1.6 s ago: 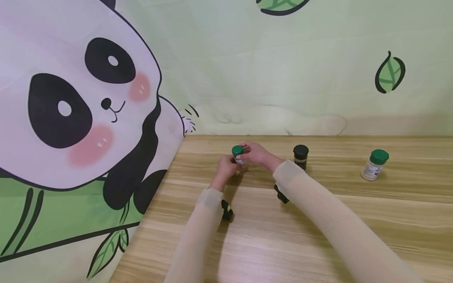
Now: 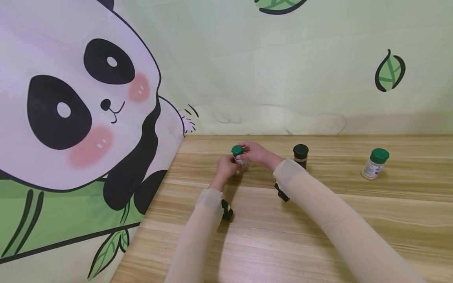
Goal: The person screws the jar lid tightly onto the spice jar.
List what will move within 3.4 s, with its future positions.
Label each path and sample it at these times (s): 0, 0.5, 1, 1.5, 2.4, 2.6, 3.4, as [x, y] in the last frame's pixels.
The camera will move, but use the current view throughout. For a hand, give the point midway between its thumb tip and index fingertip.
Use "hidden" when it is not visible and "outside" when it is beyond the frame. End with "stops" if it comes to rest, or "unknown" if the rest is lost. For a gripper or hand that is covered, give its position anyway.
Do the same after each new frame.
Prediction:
right hand: [233, 151] [234, 151] [234, 150] [234, 151] [236, 152] [242, 155] [279, 176]

